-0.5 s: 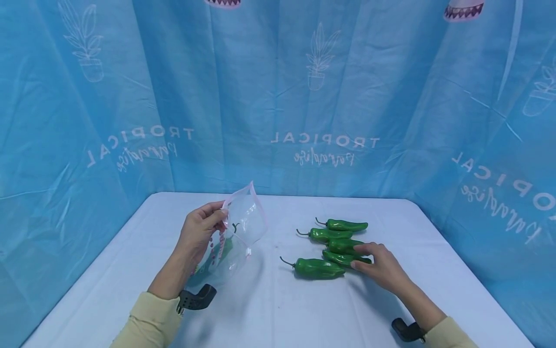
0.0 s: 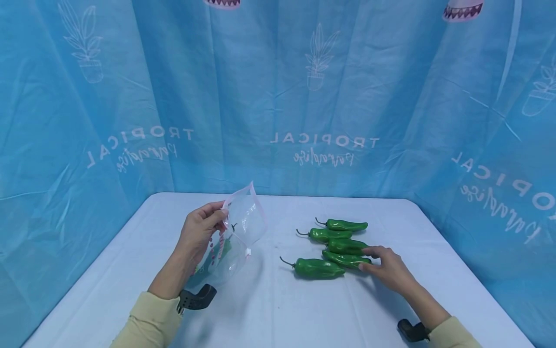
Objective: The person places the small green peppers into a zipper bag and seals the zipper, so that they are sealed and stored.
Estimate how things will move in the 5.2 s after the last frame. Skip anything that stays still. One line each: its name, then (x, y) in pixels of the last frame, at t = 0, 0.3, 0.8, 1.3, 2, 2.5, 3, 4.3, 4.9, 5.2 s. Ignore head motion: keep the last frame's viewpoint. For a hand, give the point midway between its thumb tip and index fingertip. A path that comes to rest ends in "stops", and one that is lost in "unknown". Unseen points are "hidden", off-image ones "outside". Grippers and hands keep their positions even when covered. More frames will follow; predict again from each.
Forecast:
green pepper: (348, 260) (349, 261) (350, 263) (351, 261) (346, 253) (334, 248) (317, 237) (275, 221) (263, 220) (258, 221)
right hand: (352, 258) (354, 260) (354, 263) (356, 262) (352, 253) (341, 247) (327, 237) (286, 219) (270, 217) (265, 218)

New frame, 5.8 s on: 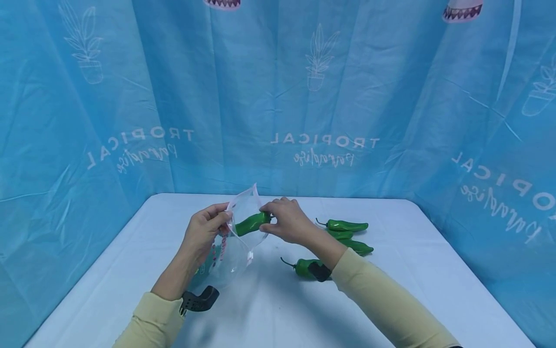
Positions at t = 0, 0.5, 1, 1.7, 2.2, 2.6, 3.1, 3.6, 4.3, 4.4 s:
green pepper: (251, 224) (245, 226) (237, 248) stops
right hand: (254, 220) (246, 222) (249, 221) (264, 221) (279, 227) (290, 230) (301, 241) (310, 251) (317, 258) (318, 259)

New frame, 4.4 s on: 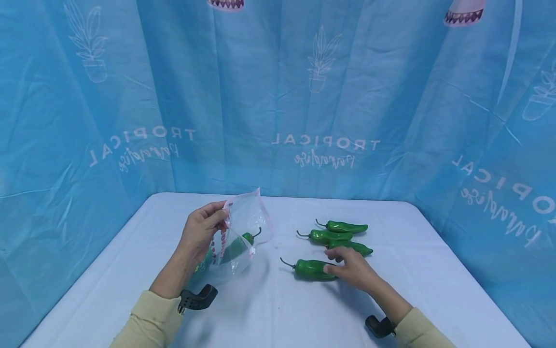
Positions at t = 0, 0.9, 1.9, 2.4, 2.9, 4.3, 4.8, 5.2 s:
green pepper: (317, 270) (318, 270) (319, 270) (319, 270) (320, 265) (319, 243) (310, 235) (298, 228)
right hand: (317, 259) (319, 267) (320, 270) (320, 269) (322, 265) (323, 242) (316, 234) (305, 229)

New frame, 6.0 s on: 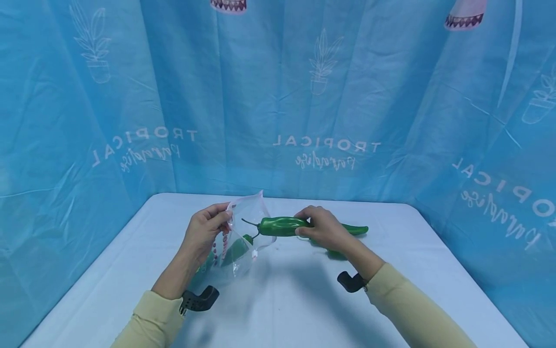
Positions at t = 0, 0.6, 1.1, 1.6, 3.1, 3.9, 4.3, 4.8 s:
green pepper: (284, 226) (272, 225) (263, 226) (257, 227) (245, 248) stops
right hand: (288, 226) (275, 223) (266, 222) (258, 222) (286, 228) (327, 233) (339, 235) (348, 242)

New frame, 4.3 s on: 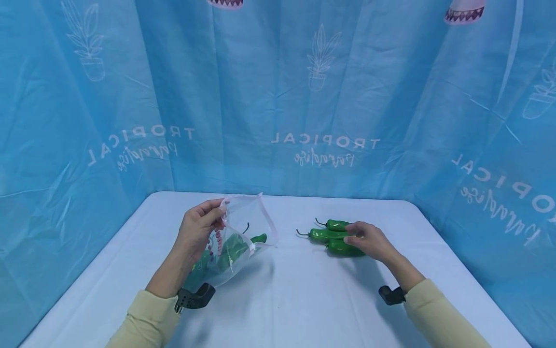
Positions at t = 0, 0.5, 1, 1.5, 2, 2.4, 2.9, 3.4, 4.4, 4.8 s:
green pepper: (347, 248) (347, 248) (346, 247) (348, 248) (348, 248) (343, 245) (331, 242) (318, 237) (288, 230) (276, 231)
right hand: (338, 233) (347, 240) (350, 246) (351, 250) (352, 250) (346, 245) (337, 239) (325, 234) (295, 227) (285, 228)

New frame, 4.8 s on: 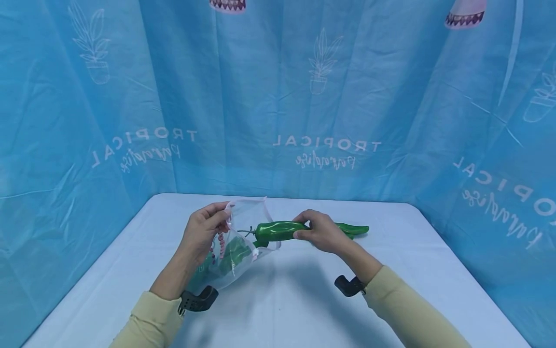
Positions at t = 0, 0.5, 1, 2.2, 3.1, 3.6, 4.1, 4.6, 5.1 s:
green pepper: (280, 231) (268, 232) (258, 235) (227, 254) stops
right hand: (287, 230) (273, 231) (261, 233) (279, 224) (323, 228) (327, 231) (330, 237) (331, 239) (335, 240)

